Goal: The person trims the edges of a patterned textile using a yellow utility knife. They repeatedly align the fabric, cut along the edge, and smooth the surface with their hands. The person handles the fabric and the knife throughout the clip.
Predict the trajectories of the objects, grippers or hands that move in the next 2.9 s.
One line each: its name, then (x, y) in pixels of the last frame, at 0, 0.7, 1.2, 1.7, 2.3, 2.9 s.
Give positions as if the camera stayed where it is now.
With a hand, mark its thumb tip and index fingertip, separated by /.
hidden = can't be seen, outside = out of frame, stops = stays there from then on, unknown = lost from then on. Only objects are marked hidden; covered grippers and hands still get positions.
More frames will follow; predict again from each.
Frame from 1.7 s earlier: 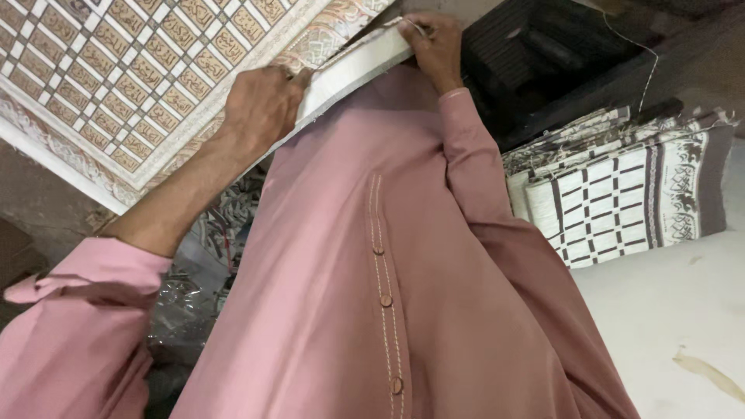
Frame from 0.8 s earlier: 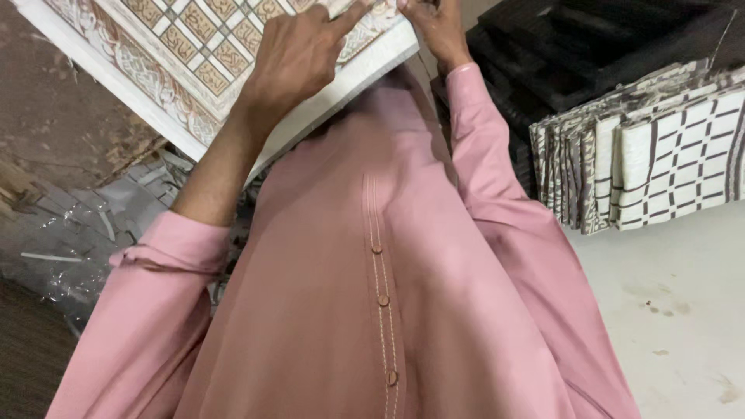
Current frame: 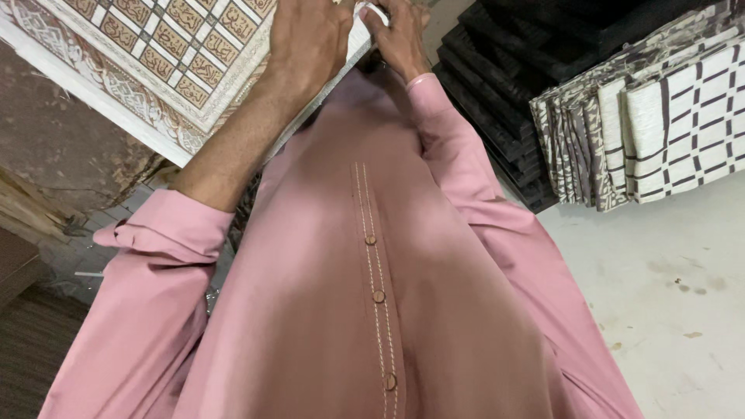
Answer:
patterned calligraphy textile panel: (163, 41) (197, 66) (217, 81) (202, 101) (195, 117) (193, 125)
yellow utility knife: hidden hidden (263, 113) (242, 118) (258, 114) (260, 116)
left hand: (345, 14)/outside (322, 48)/(327, 33) (244, 125)/(264, 105) (231, 135)/(249, 103) (253, 130)/(260, 106) (256, 130)/(257, 112)

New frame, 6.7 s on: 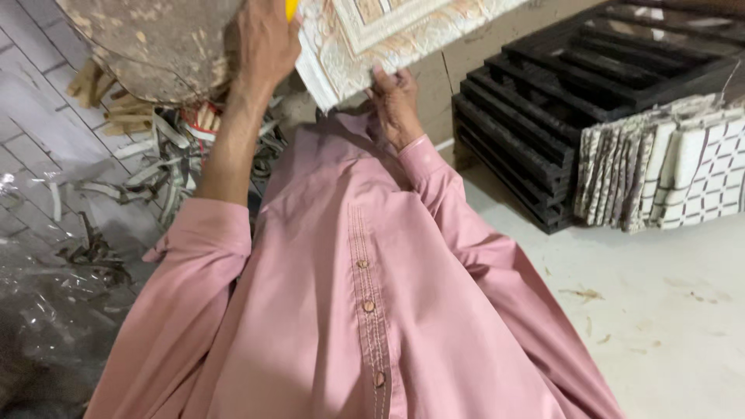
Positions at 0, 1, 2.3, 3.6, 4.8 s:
patterned calligraphy textile panel: (390, 23) outside outside outside outside
right hand: (377, 74)/(383, 66) (445, 127)/(403, 97) (413, 109)/(398, 90) (432, 117)/(381, 73) (430, 110)/(387, 64)

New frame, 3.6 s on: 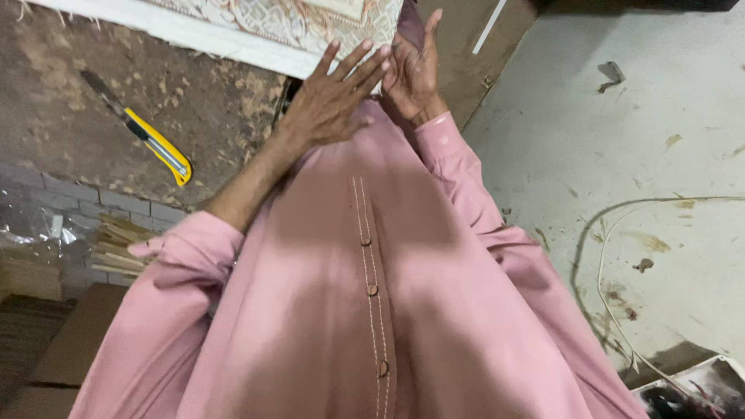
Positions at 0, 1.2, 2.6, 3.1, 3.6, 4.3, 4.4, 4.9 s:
patterned calligraphy textile panel: (262, 17) (231, 5) outside outside outside outside outside (222, 1)
left hand: (372, 124)/(377, 58) (388, 88)/(370, 7) outside outside unknown
right hand: (444, 18)/(364, 23) (437, 13)/(362, 8) outside (397, 4)/(380, 0) outside outside outside outside/(368, 1)

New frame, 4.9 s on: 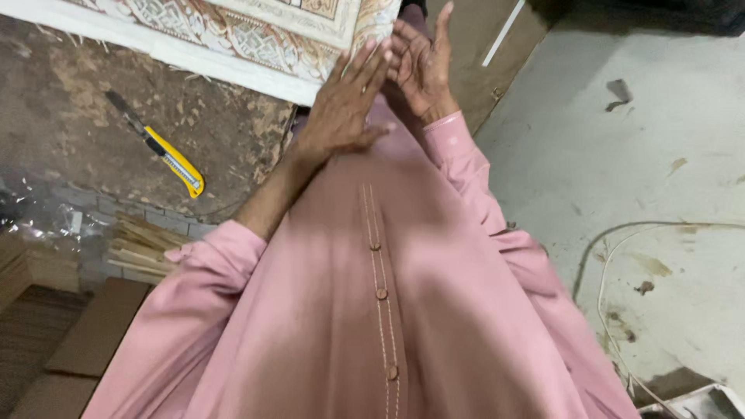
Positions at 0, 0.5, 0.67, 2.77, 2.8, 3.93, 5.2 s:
patterned calligraphy textile panel: (239, 21) (252, 31) (256, 33) outside outside outside outside
left hand: (395, 124)/(376, 46) (373, 131)/(362, 60) (350, 128)/(340, 64) outside outside outside unknown
right hand: (454, 7)/(379, 19) (462, 8)/(381, 19) (465, 8)/(382, 23) outside outside outside (385, 66)/(394, 35)

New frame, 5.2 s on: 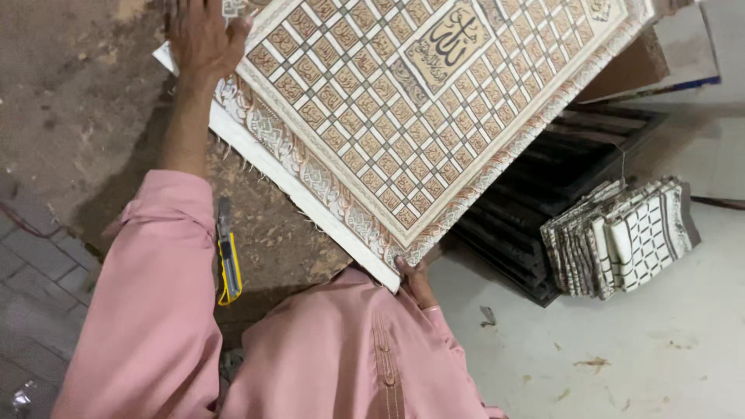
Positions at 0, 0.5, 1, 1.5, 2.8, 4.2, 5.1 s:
patterned calligraphy textile panel: (442, 52) (462, 89) (462, 43) (387, 33) (423, 100) (469, 81) (456, 85)
yellow utility knife: (227, 258) (227, 258) (227, 258) (227, 258) (223, 237) (585, 118) (573, 117)
right hand: (398, 260)/(404, 243) (456, 296)/(483, 259) (542, 247)/(560, 200) (546, 110)/(545, 96) (568, 94)/(570, 85) (540, 115)/(539, 111) (532, 116)/(533, 119)

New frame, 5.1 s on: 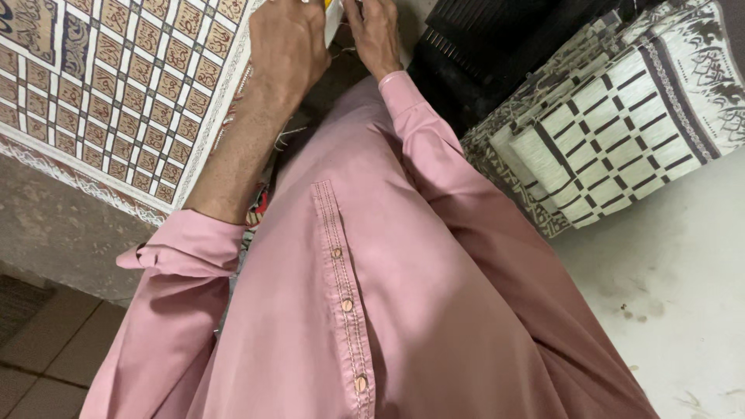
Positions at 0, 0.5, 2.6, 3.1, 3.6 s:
yellow utility knife: (325, 5) hidden hidden (313, 32) (300, 58)
left hand: (320, 35)/(316, 12) (312, 35)/(314, 22) (326, 30)/(326, 26) (302, 55)/(305, 36) (270, 83)/(285, 53)

